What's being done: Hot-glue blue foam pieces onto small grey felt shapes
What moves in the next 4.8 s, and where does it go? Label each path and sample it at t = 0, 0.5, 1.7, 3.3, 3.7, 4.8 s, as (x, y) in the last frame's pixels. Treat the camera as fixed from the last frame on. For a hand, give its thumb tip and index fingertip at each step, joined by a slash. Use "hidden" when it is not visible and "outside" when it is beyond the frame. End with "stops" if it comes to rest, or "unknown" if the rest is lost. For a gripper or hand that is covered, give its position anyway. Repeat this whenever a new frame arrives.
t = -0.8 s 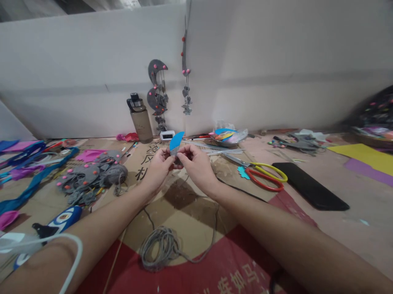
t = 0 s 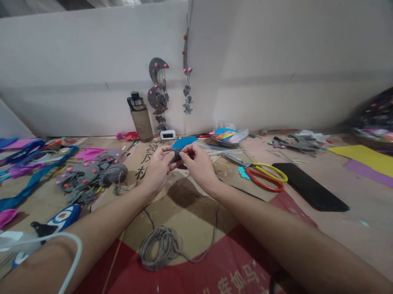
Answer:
blue foam crescent partly wrapped in grey yarn: (179, 148) (176, 147) (160, 139) (161, 146) (165, 146) (168, 149)
blue hot glue gun: hidden hidden (190, 160) (189, 151) (191, 150) (183, 157)
left hand: (176, 152)/(173, 149) (170, 148)/(168, 149) (156, 143)/(154, 144) (157, 151)/(152, 152) (163, 150)/(159, 149) (164, 152)/(162, 153)
right hand: (182, 153)/(182, 155) (181, 151)/(184, 150) (196, 166)/(200, 163) (185, 163)/(183, 158) (187, 163)/(184, 157) (181, 167)/(182, 167)

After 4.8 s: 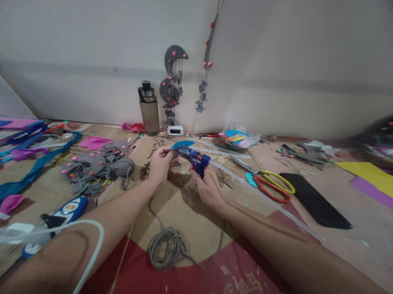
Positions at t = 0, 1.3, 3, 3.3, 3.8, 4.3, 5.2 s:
blue foam crescent partly wrapped in grey yarn: (179, 147) (179, 147) (174, 141) (177, 142) (185, 141) stops
blue hot glue gun: (196, 159) (196, 160) (205, 154) (204, 153) (217, 163) stops
left hand: (175, 150)/(172, 150) (176, 151)/(174, 151) (170, 147)/(166, 146) (173, 146)/(169, 145) (179, 147)/(177, 143) stops
right hand: (192, 168)/(192, 168) (193, 170)/(192, 167) (199, 164)/(199, 162) (201, 160)/(203, 161) (182, 157)/(188, 152) unknown

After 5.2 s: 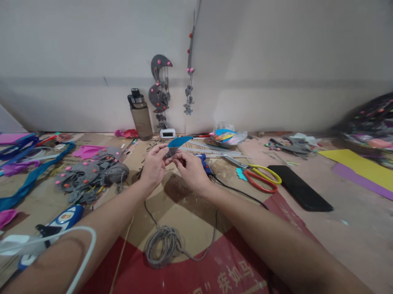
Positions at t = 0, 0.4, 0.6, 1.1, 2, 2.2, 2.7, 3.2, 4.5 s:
left hand: (169, 148)/(169, 146) (168, 148)/(168, 147) (169, 148)/(168, 147) (171, 150)/(170, 150) (171, 151)/(171, 150) (170, 150)/(172, 151) (171, 151)/(171, 149) (169, 150)/(170, 148) (181, 156)/(176, 153)
right hand: (175, 160)/(172, 162) (180, 156)/(179, 158) (181, 153)/(181, 156) (186, 149)/(186, 152) (184, 150)/(183, 152) (184, 150)/(183, 153) (186, 150)/(185, 153) (181, 151)/(182, 154) (182, 151)/(180, 153)

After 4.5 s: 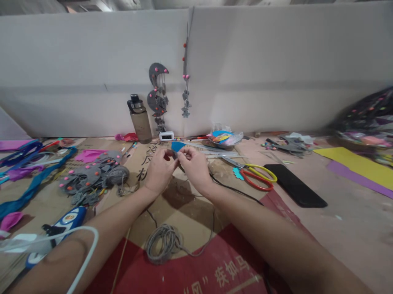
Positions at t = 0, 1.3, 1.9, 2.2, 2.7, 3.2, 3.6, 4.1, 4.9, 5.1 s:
left hand: (179, 157)/(174, 155) (178, 155)/(176, 155) (177, 154)/(172, 155) (177, 154)/(172, 155) (171, 150)/(166, 152) (172, 152)/(168, 155) (173, 153)/(169, 155) (173, 153)/(169, 156) (174, 155)/(175, 152) (173, 153)/(172, 153)
right hand: (179, 152)/(178, 154) (182, 153)/(182, 154) (186, 151)/(187, 147) (186, 150)/(183, 151) (183, 152)/(186, 143) (184, 151)/(186, 143) (185, 150)/(188, 143) (185, 151)/(188, 134) (185, 151)/(187, 140) (183, 152)/(185, 141)

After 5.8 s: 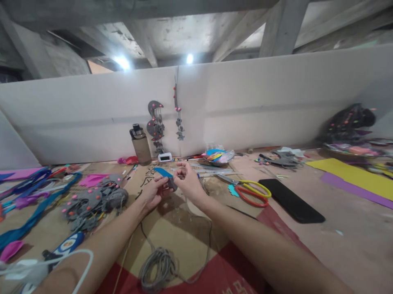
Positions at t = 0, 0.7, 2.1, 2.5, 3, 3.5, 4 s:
left hand: (169, 178)/(167, 176) (172, 178)/(172, 178) (170, 176)/(166, 178) (171, 178)/(170, 179) (174, 179)/(172, 179) (172, 177)/(171, 179) (178, 183)/(173, 183)
right hand: (175, 176)/(177, 165) (175, 178)/(180, 167) (159, 204)/(159, 204) (175, 182)/(176, 170) (178, 178)/(177, 179) stops

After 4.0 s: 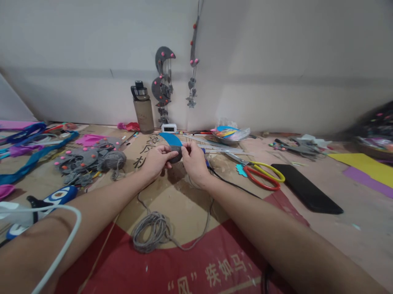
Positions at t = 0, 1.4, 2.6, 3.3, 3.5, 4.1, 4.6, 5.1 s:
blue foam crescent partly wrapped in grey yarn: (173, 144) (175, 146) (174, 145) (170, 142) (169, 143) (159, 139) stops
blue hot glue gun: (205, 158) (205, 158) (205, 158) (205, 158) (205, 158) (205, 158) (194, 152) (194, 151)
left hand: (179, 153)/(174, 153) (178, 150)/(175, 156) (178, 146)/(175, 153) (176, 145)/(175, 146) (176, 145)/(175, 147) (167, 141)/(165, 143) stops
right hand: (183, 147)/(182, 148) (184, 147)/(182, 148) (184, 147)/(182, 147) (183, 147)/(183, 143) (183, 146)/(182, 144) (200, 140)/(199, 138) (197, 160)/(200, 161) (195, 154)/(197, 157)

